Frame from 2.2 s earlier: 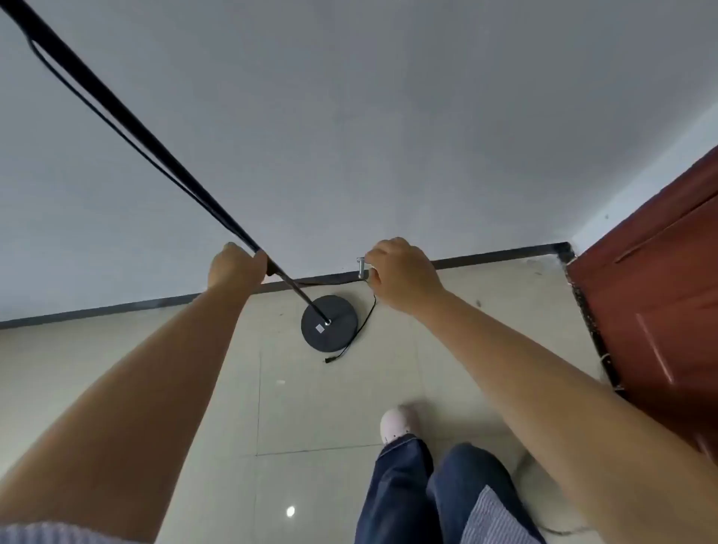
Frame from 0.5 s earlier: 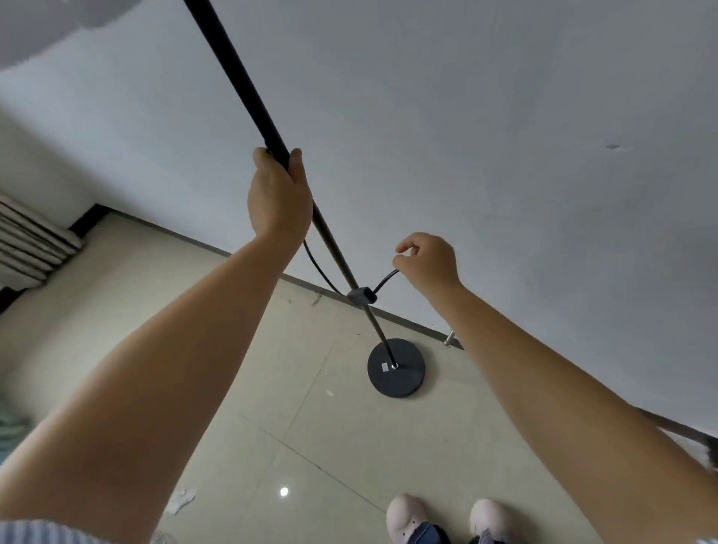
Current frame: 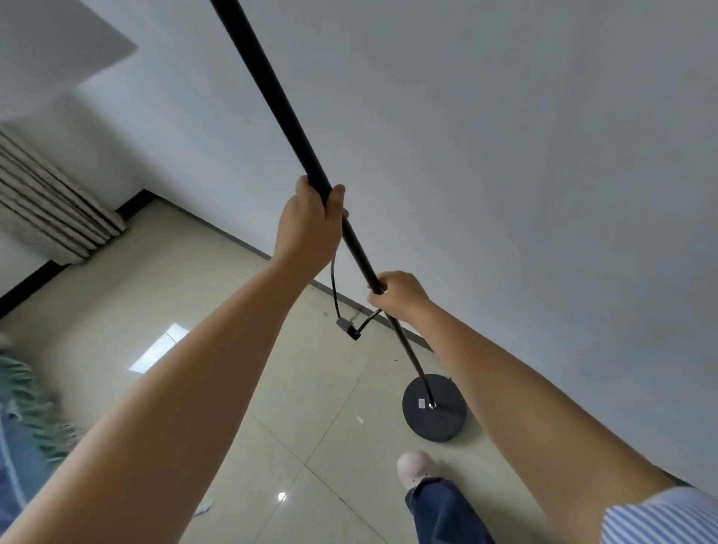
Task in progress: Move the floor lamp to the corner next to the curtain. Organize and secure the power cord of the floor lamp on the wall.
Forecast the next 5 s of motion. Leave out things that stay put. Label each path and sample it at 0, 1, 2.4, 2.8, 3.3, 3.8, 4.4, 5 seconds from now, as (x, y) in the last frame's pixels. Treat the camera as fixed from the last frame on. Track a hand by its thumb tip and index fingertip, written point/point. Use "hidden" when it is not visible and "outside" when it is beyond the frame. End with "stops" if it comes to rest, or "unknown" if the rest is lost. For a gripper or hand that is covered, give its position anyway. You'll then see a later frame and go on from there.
black floor lamp: (346, 230) (40, 218) outside outside outside outside outside outside
black power cord with switch and plug: (372, 317) (110, 280) outside outside outside outside (3, 114) (16, 111)
left hand: (332, 180)/(325, 187) outside outside outside outside outside outside outside
right hand: (373, 297)/(368, 301) (108, 260)/(104, 255) outside outside outside outside outside (7, 103)/(17, 109)

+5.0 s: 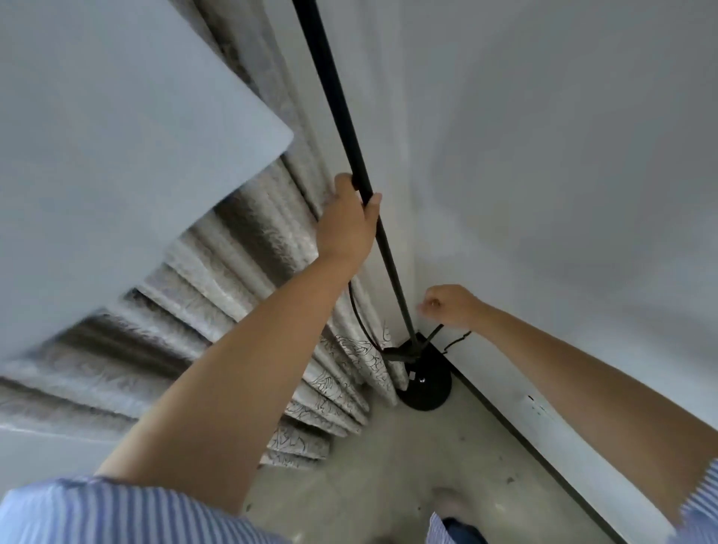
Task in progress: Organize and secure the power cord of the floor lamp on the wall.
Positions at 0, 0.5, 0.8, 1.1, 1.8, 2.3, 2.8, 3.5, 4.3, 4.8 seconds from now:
black floor lamp: (379, 233) (430, 251) (427, 327) stops
black power cord with switch and plug: (433, 333) outside outside outside (588, 510) (515, 393) (496, 356) (490, 346) (497, 352) (504, 356)
left hand: (373, 192)/(352, 183) (411, 397)/(395, 335) (426, 492)/(495, 470) (497, 542)/(508, 509) (522, 467)/(520, 444) (478, 358)/(478, 360) (474, 330)/(480, 332) (457, 332)/(456, 338) (455, 330)/(458, 341) (474, 334)/(471, 343)
right hand: (414, 305)/(426, 317) (509, 531)/outside outside outside (611, 535)/outside (535, 409)/(530, 414) (510, 365)/(510, 365) (498, 350)/(506, 353) (516, 356)/(516, 355) (524, 362)/(526, 369)

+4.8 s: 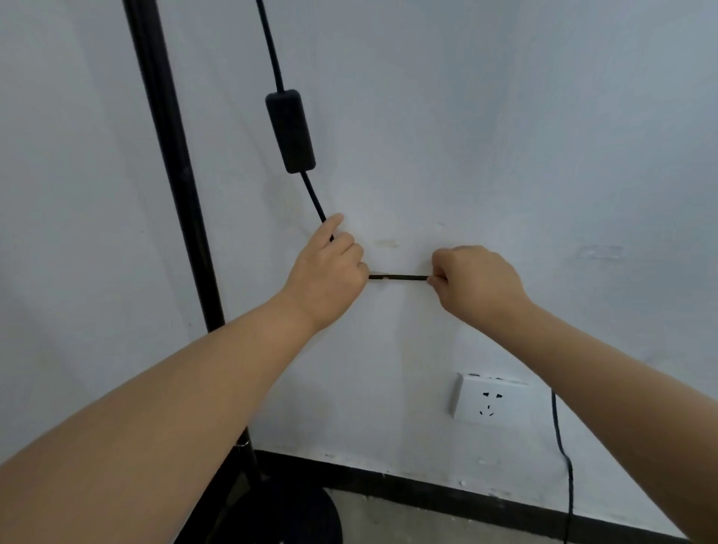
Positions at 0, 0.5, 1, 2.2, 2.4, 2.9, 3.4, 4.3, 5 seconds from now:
black power cord with switch and plug: (398, 277) (422, 321) (562, 295) (619, 241) (628, 241) (656, 256) (650, 263) (600, 261) (595, 261)
left hand: (325, 266)/(328, 296) (362, 309)/(370, 319) (522, 283)/(508, 280) (571, 249)/(575, 244) (536, 271)/(575, 255) (581, 270)/(596, 263) (615, 261)/(599, 259) (582, 347)/(609, 358) (651, 333)/(635, 337)
right hand: (433, 267)/(443, 278) (441, 341)/(425, 342) (607, 293)/(617, 304) (665, 217)/(670, 222) (674, 230)/(688, 236) (686, 268)/(687, 278) (699, 270)/(703, 282) (669, 396)/(652, 395) (679, 397)/(664, 395)

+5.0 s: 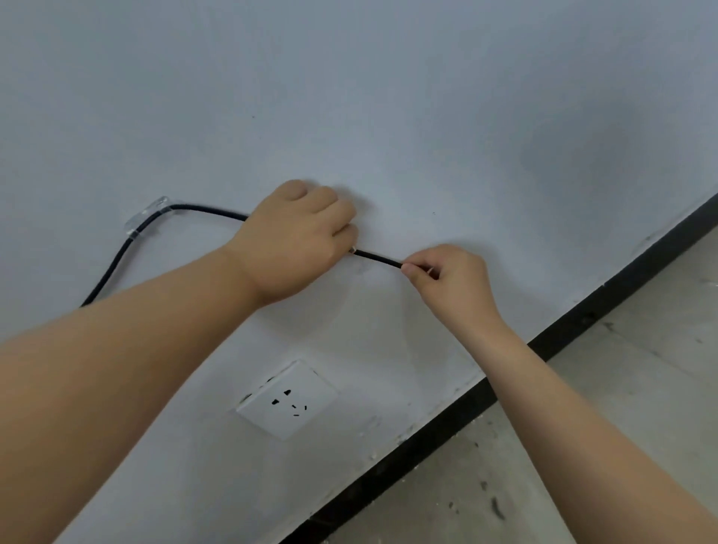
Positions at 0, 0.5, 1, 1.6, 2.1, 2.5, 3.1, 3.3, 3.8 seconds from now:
black power cord with switch and plug: (213, 210) (211, 201) (382, 285) (405, 320) (426, 316) (422, 313) (422, 311) (428, 301) (429, 292)
left hand: (318, 236)/(315, 249) (298, 249)/(302, 255) (269, 460)/(281, 449) (355, 487)/(368, 487) (340, 467)/(347, 469) (348, 466)/(350, 473) (349, 456)/(339, 453) (333, 477)/(309, 461) (290, 425)/(276, 385)
right hand: (405, 262)/(397, 268) (367, 329)/(361, 328) (387, 399)/(396, 407) (373, 435)/(366, 442) (376, 404)/(381, 402) (380, 407)/(388, 408) (417, 393)/(421, 409) (417, 391)/(421, 407) (428, 381)/(425, 366)

